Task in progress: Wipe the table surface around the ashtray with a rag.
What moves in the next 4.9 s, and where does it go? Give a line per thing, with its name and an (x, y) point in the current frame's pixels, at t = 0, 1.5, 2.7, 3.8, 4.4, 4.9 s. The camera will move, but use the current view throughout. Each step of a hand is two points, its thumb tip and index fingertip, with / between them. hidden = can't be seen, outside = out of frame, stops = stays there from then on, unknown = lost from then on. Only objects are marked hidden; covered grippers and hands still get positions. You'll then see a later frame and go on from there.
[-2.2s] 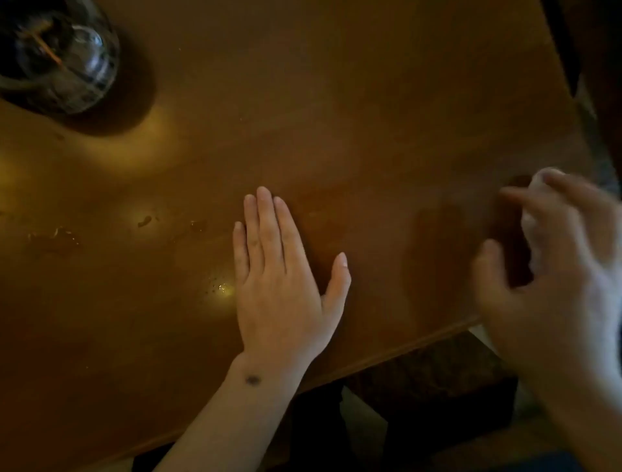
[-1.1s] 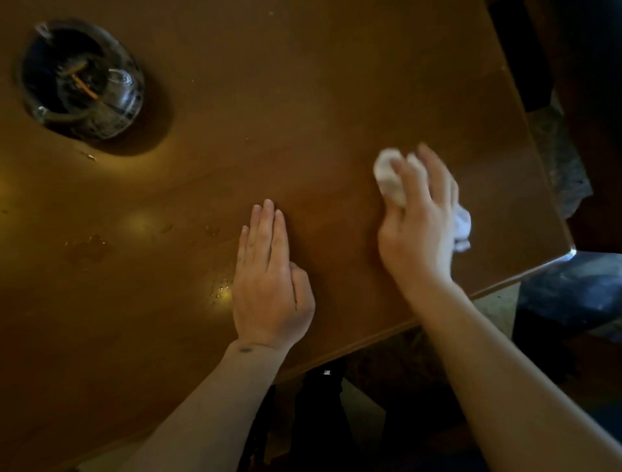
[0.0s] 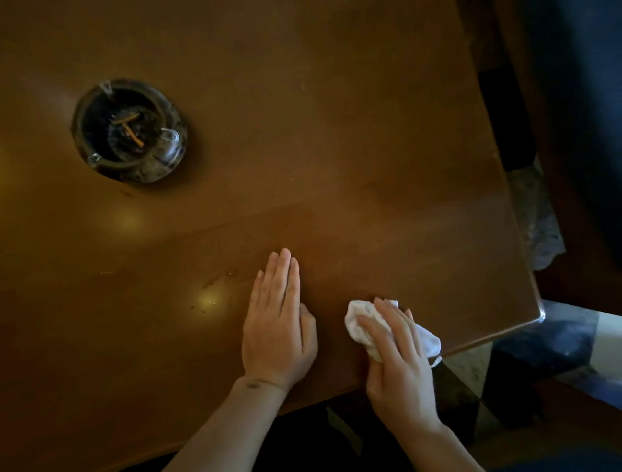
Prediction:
white rag: (389, 333) (348, 176) (303, 88) (421, 76) (282, 41) outside
left hand: (299, 299)/(290, 257) (286, 244)/(248, 223) (286, 245)/(249, 218) (277, 115)/(236, 87) (271, 123)/(235, 91) (278, 118)/(242, 90)
right hand: (375, 342)/(361, 311) (343, 201)/(316, 180) (296, 113)/(265, 79) (405, 99)/(398, 54) (270, 74)/(247, 43) outside

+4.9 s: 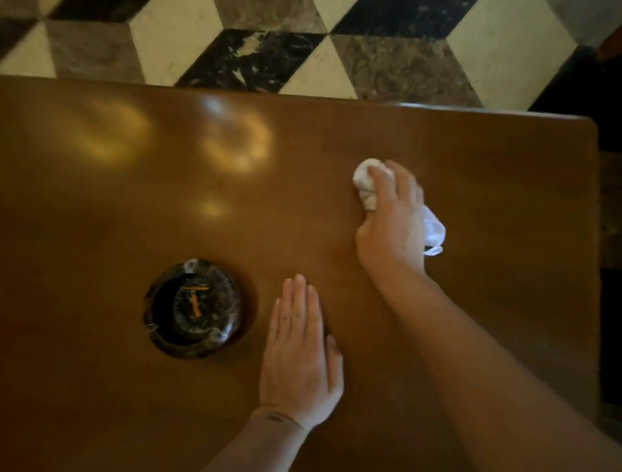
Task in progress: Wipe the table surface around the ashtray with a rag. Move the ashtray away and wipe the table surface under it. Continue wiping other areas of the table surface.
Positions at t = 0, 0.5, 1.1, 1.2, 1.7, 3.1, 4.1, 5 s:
white rag: (397, 205) (412, 291) (336, 306) (310, 299) (286, 289) (235, 218) (190, 175) (161, 206)
dark round ashtray: (193, 308) (193, 308) (193, 308) (190, 306) (204, 301) (186, 312) stops
left hand: (329, 329)/(307, 283) (323, 329)/(304, 283) (250, 340)/(248, 297) (147, 317)/(144, 278) (202, 301)/(194, 243) (137, 256)/(125, 224) (141, 260)/(123, 223) (61, 246)/(69, 214)
right hand: (378, 218)/(372, 174) (392, 302)/(387, 252) (325, 320)/(308, 272) (300, 312)/(281, 267) (275, 301)/(261, 256) (247, 241)/(205, 223) (183, 178)/(165, 152) (160, 213)/(138, 190)

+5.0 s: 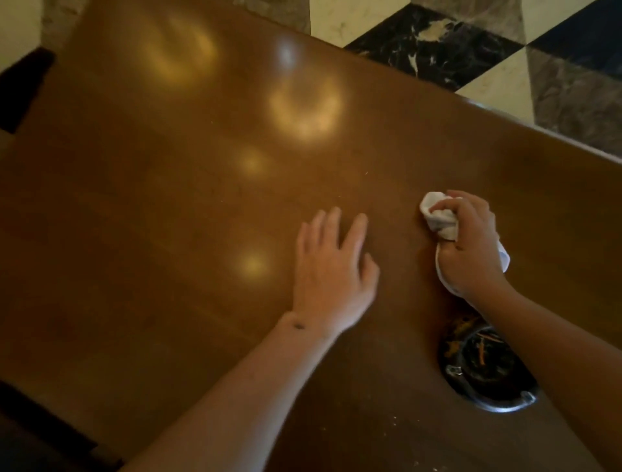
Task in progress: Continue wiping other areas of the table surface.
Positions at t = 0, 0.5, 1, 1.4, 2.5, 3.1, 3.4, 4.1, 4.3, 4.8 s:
white rag: (460, 238) (446, 221) (406, 163) (379, 241) (325, 200) (368, 148) (336, 185) (389, 246) (391, 255) (353, 345)
left hand: (369, 252)/(360, 214) (295, 240)/(282, 205) (294, 240)/(281, 205) (285, 240)/(279, 204) (284, 242)/(278, 205) (285, 240)/(279, 202) (283, 237)/(275, 201) (273, 306)/(269, 267) (274, 308)/(270, 269) (269, 309)/(269, 269)
right hand: (449, 242)/(435, 213) (440, 221)/(445, 184) (389, 161)/(393, 129) (362, 251)/(352, 232) (301, 207)/(298, 196) (343, 146)/(339, 131) (321, 191)/(307, 175) (383, 249)/(370, 219) (383, 257)/(373, 225) (333, 362)/(321, 334)

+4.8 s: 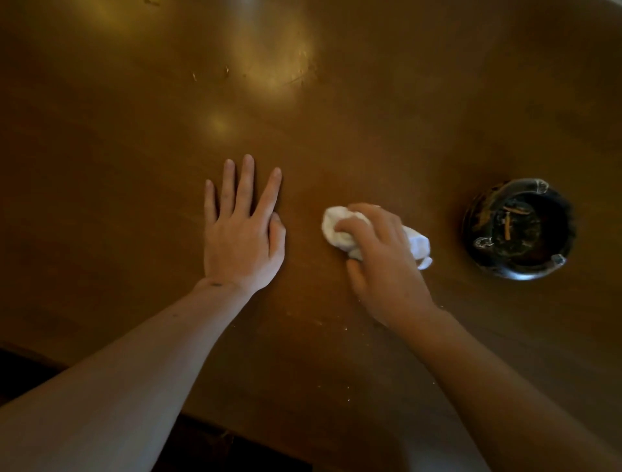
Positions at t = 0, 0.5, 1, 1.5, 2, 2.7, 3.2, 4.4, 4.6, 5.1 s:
white rag: (374, 236) (332, 180) (376, 149) (363, 200) (431, 266) (544, 389) (391, 323) (389, 424) (486, 440) (393, 325)
left hand: (276, 211)/(271, 167) (273, 213)/(269, 168) (275, 211)/(270, 166) (277, 209)/(270, 166) (280, 299)/(271, 249) (319, 344)/(320, 298) (315, 338)/(317, 296) (317, 340)/(318, 295) stops
right hand: (353, 259)/(338, 230) (312, 189)/(299, 160) (360, 152)/(348, 121) (346, 210)/(332, 186) (426, 275)/(404, 248) (536, 394)/(549, 355) (364, 330)/(366, 294) (357, 425)/(356, 413) (466, 429)/(463, 410) (367, 311)/(370, 292)

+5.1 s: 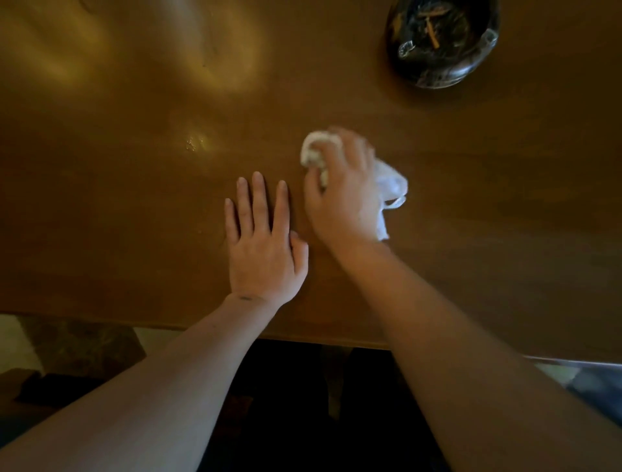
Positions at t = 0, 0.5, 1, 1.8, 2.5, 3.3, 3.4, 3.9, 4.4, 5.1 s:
white rag: (352, 178) (470, 204) (353, 161) (322, 161) (209, 248) (195, 241) (223, 274) (214, 189) (185, 233) (175, 237)
left hand: (293, 227)/(276, 182) (293, 227)/(278, 181) (287, 224)/(275, 179) (149, 256)/(120, 225) (144, 257)/(123, 226) (149, 259)/(123, 226) (149, 259)/(122, 227) (154, 261)/(126, 226) (132, 259)/(125, 230) outside
right hand: (320, 171)/(319, 153) (459, 191)/(455, 180) (326, 160)/(322, 146) (307, 154)/(307, 140) (185, 275)/(178, 263) (172, 265)/(165, 250) (202, 305)/(189, 288) (190, 204)/(185, 188) (165, 256)/(156, 242) (165, 259)/(161, 240)

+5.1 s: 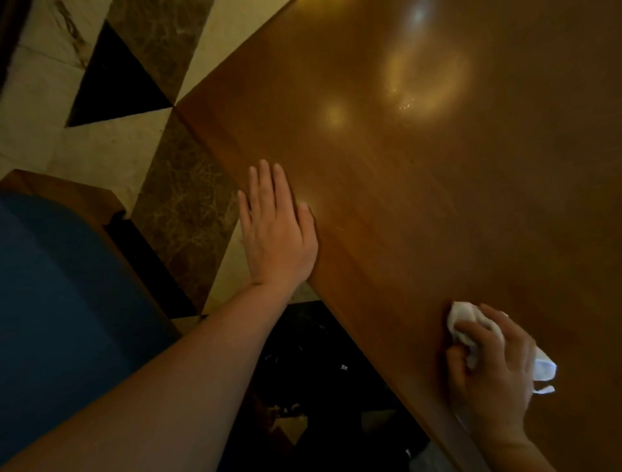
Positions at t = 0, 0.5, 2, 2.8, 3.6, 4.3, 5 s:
white rag: (497, 346) (495, 342) (388, 268) (381, 295) (526, 270) (525, 269) (612, 258)
left hand: (300, 200)/(269, 166) (299, 200)/(269, 167) (308, 212)/(306, 170) (311, 213)/(309, 169) (437, 100)/(431, 58) (450, 85)/(439, 46) (539, 76)/(534, 37)
right hand: (455, 342)/(462, 321) (457, 337)/(462, 319) (353, 279)/(349, 259) (345, 310)/(341, 286) (487, 264)/(491, 240) (480, 264)/(486, 242) (577, 249)/(587, 223)

